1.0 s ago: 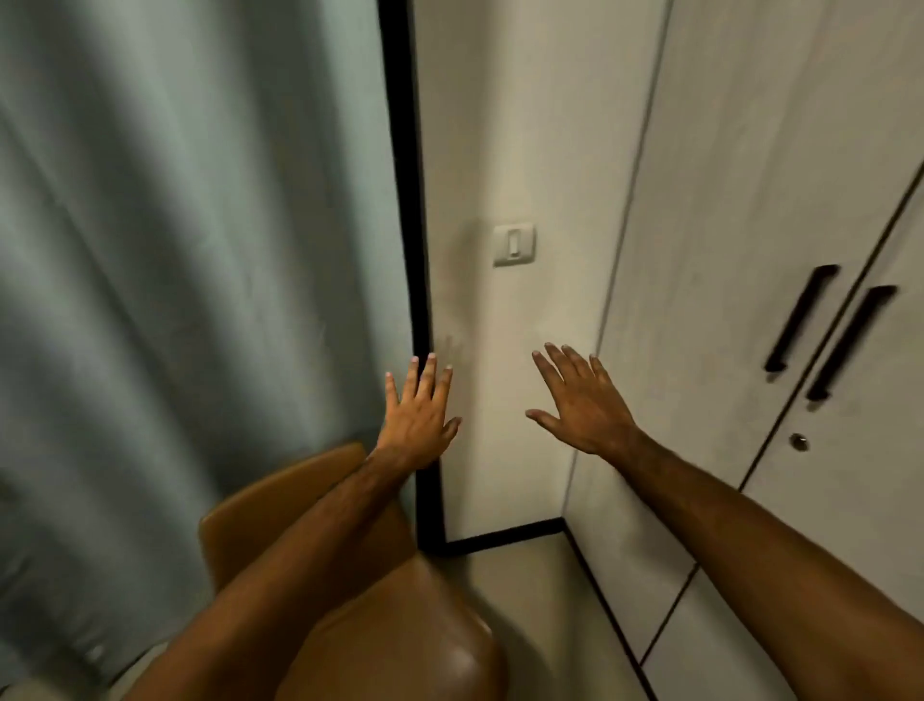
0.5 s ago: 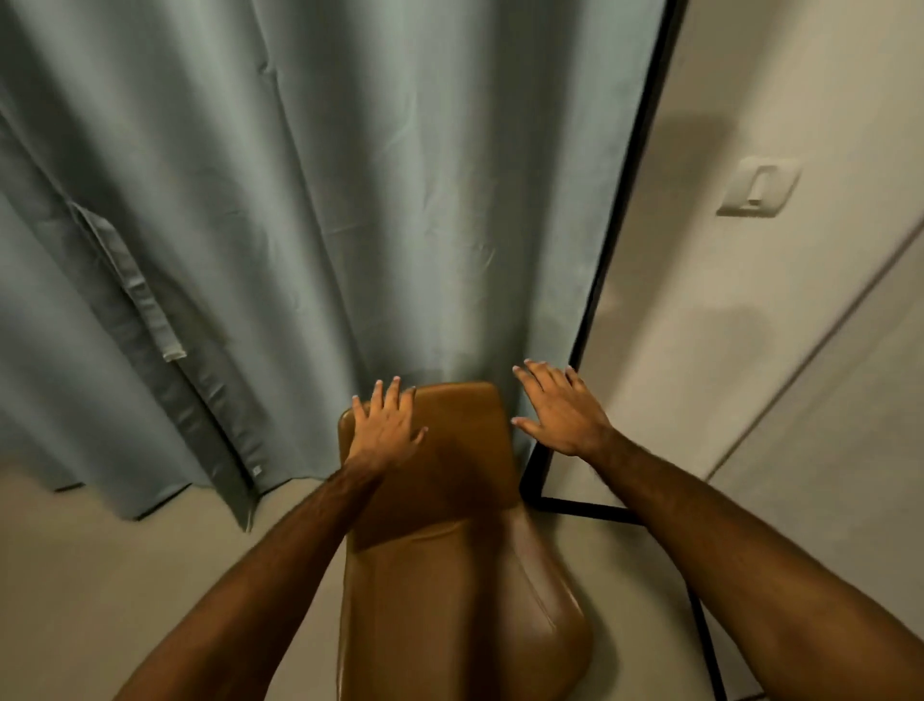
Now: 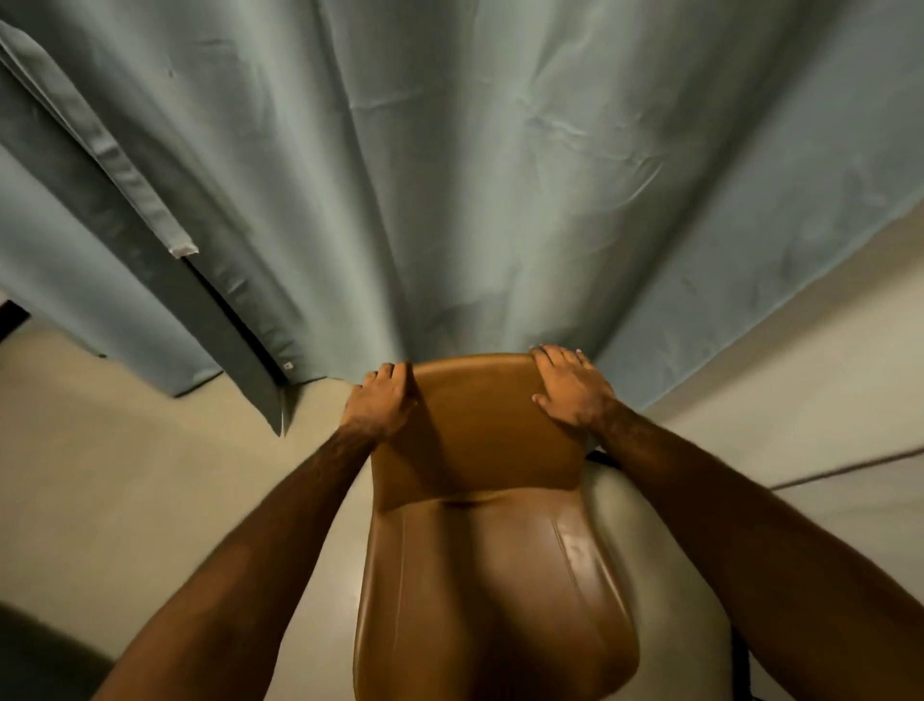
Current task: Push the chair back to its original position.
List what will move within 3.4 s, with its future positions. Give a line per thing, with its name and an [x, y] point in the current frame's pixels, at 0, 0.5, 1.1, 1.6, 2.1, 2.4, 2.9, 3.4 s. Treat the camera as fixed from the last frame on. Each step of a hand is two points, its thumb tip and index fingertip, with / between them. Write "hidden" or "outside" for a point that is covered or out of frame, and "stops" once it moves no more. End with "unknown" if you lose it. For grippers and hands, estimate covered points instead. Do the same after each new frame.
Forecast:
brown leather chair: [484, 520] [489, 535] outside [434, 690] [295, 559] [292, 477] [290, 396] [301, 381]
left hand: [414, 401]/[403, 368] [406, 411]/[401, 386] [393, 605]/[384, 571] [209, 624]/[214, 614] [48, 488]/[47, 486] [90, 397]/[94, 404] [148, 315]/[139, 309] [184, 318]/[143, 286]
right hand: [533, 397]/[535, 348] [537, 394]/[543, 368] [646, 594]/[631, 539] [484, 542]/[498, 506] [292, 396]/[330, 379] [275, 322]/[311, 324] [286, 250]/[318, 247] [320, 267]/[344, 236]

